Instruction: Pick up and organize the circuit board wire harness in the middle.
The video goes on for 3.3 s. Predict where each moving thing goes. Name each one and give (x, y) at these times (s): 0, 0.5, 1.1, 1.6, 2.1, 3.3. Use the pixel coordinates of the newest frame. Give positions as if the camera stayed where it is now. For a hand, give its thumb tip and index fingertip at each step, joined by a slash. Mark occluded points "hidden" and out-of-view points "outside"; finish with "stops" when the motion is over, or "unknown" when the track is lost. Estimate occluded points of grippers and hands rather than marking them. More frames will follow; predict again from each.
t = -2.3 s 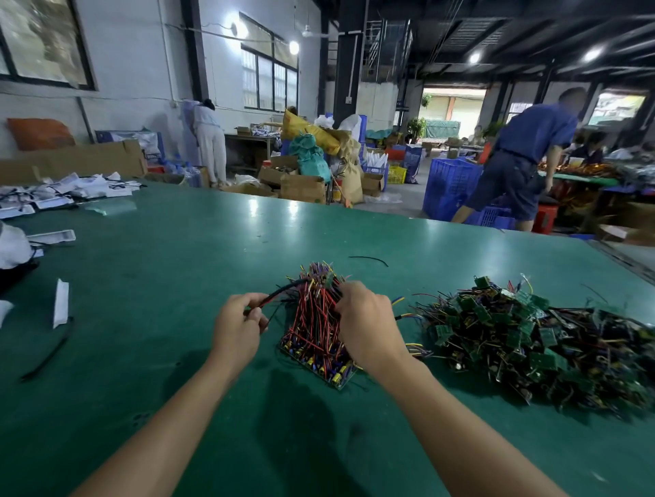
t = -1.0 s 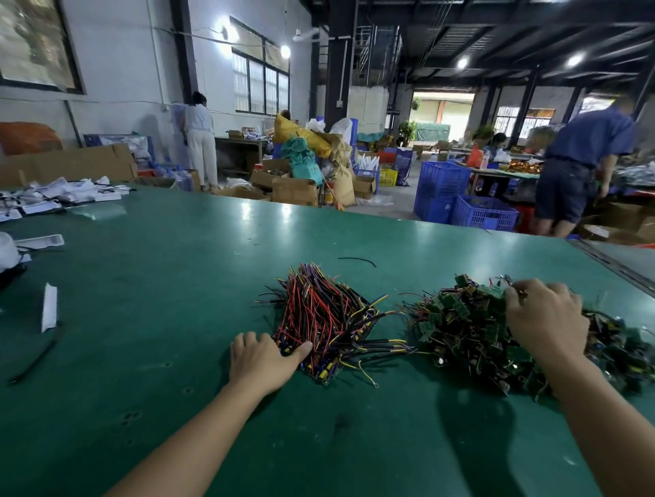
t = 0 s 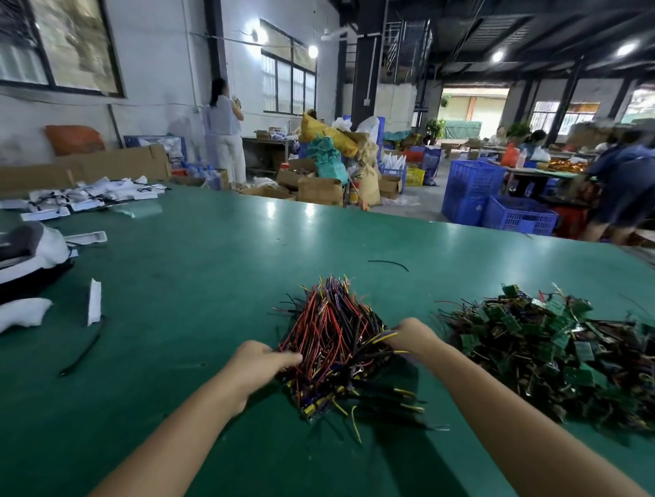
circuit board panel with colored wires: (333, 348) (334, 354) (338, 342) (342, 346) (341, 349) (233, 321)
left hand: (303, 359)/(287, 363) (276, 349)/(269, 337) (309, 368)/(306, 363) (306, 377)/(308, 368) (301, 384)/(299, 377) (232, 336)/(233, 334)
right hand: (385, 335)/(391, 350) (366, 335)/(358, 345) (377, 372)/(370, 367) (372, 369)/(364, 366) (377, 376)/(364, 367) (447, 314)/(413, 313)

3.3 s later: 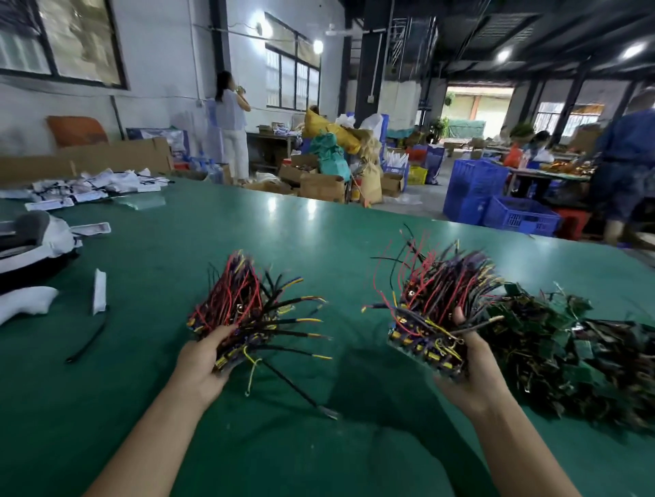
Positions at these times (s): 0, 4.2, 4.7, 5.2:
circuit board panel with colored wires: (237, 313) (284, 377) stops
circuit board strip with long wires: (440, 307) (390, 335) (389, 328) (430, 330)
right hand: (450, 309)/(415, 309) (405, 290)/(383, 333) (411, 292)/(361, 325) (453, 305)/(404, 338)

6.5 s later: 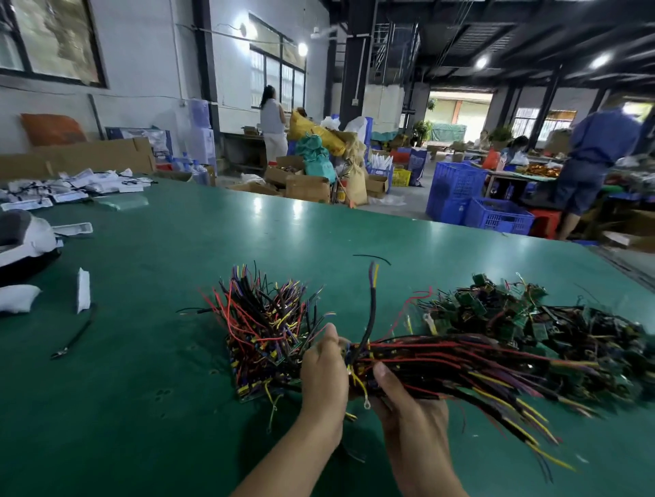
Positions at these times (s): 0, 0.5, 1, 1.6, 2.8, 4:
circuit board strip with long wires: (440, 369) (434, 376) (436, 375) (479, 417) stops
small bunch of wired circuit boards: hidden hidden hidden (342, 343) (322, 336) (371, 366)
left hand: (329, 323)/(350, 339) (326, 334)/(330, 350) (333, 328)/(343, 352) (329, 331)/(339, 336) (327, 334)/(317, 333) (367, 360)/(359, 357)
right hand: (370, 374)/(376, 355) (375, 378)/(373, 362) (391, 373)/(376, 364) (437, 358)/(415, 362) (419, 367)/(370, 390) (376, 377)/(371, 377)

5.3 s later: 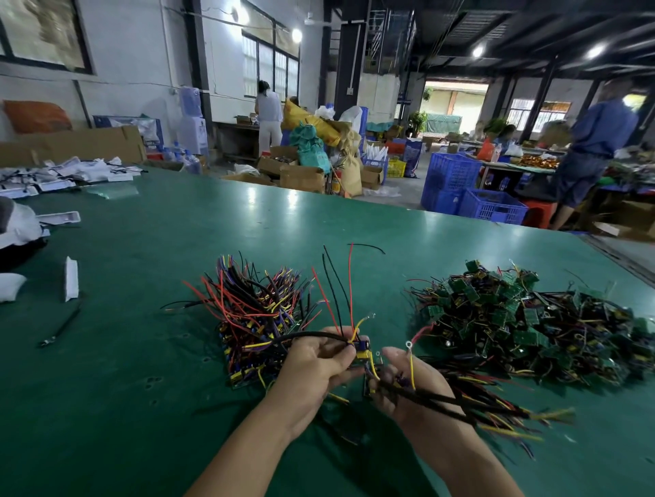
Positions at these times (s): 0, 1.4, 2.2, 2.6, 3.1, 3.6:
small bunch of wired circuit boards: (366, 359) (367, 370) (368, 369) (367, 369) (363, 368) (370, 376)
left hand: (351, 353)/(357, 338) (364, 359)/(373, 353) (361, 346)/(375, 344) (366, 339)/(375, 377) (354, 326)/(358, 372) (352, 362)/(359, 339)
right hand: (378, 356)/(378, 357) (370, 360)/(368, 378) (371, 356)/(368, 375) (368, 357)/(378, 388) (369, 354)/(369, 374) (374, 356)/(371, 354)

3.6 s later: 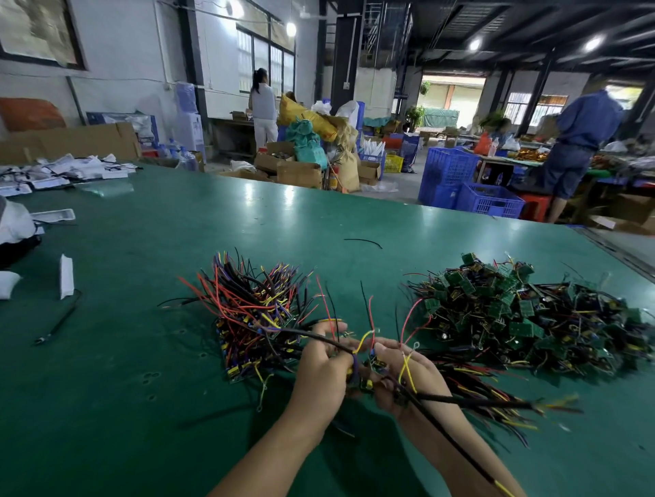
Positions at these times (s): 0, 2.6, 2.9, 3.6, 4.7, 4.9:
small bunch of wired circuit boards: (366, 369) (381, 355) (378, 353) (393, 378) (378, 369) (383, 371)
left hand: (349, 355)/(355, 332) (380, 326)/(389, 338) (384, 332)/(384, 335) (407, 332)/(406, 383) (382, 329)/(382, 349) (383, 329)/(385, 347)
right hand: (370, 349)/(367, 347) outside/(471, 6) (441, 323)/(401, 342) (448, 325)/(427, 380) (389, 367)/(372, 368) (388, 379)/(383, 387)

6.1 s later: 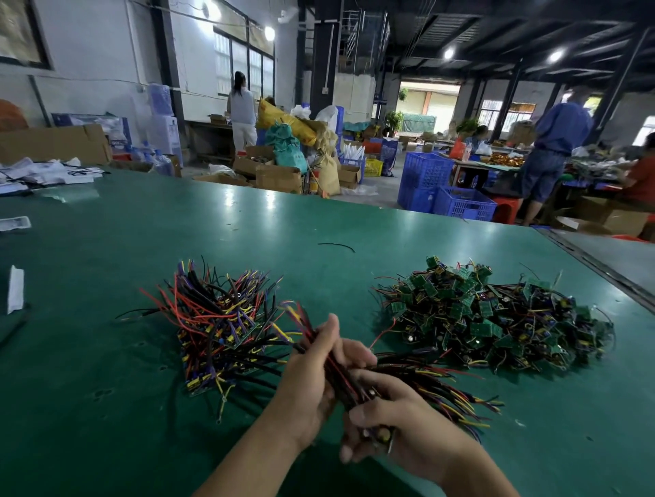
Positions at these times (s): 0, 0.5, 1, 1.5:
circuit board strip with long wires: (430, 384) (430, 384) (420, 385) (412, 386)
small bunch of wired circuit boards: (353, 395) (350, 365) (500, 257) (493, 279)
left hand: (335, 322)/(336, 361) (315, 313)/(331, 339) (376, 372)/(373, 364) (365, 366)/(357, 341)
right hand: (348, 429)/(325, 398) (351, 368)/(344, 358) (487, 254)/(491, 251) (495, 287)/(497, 278)

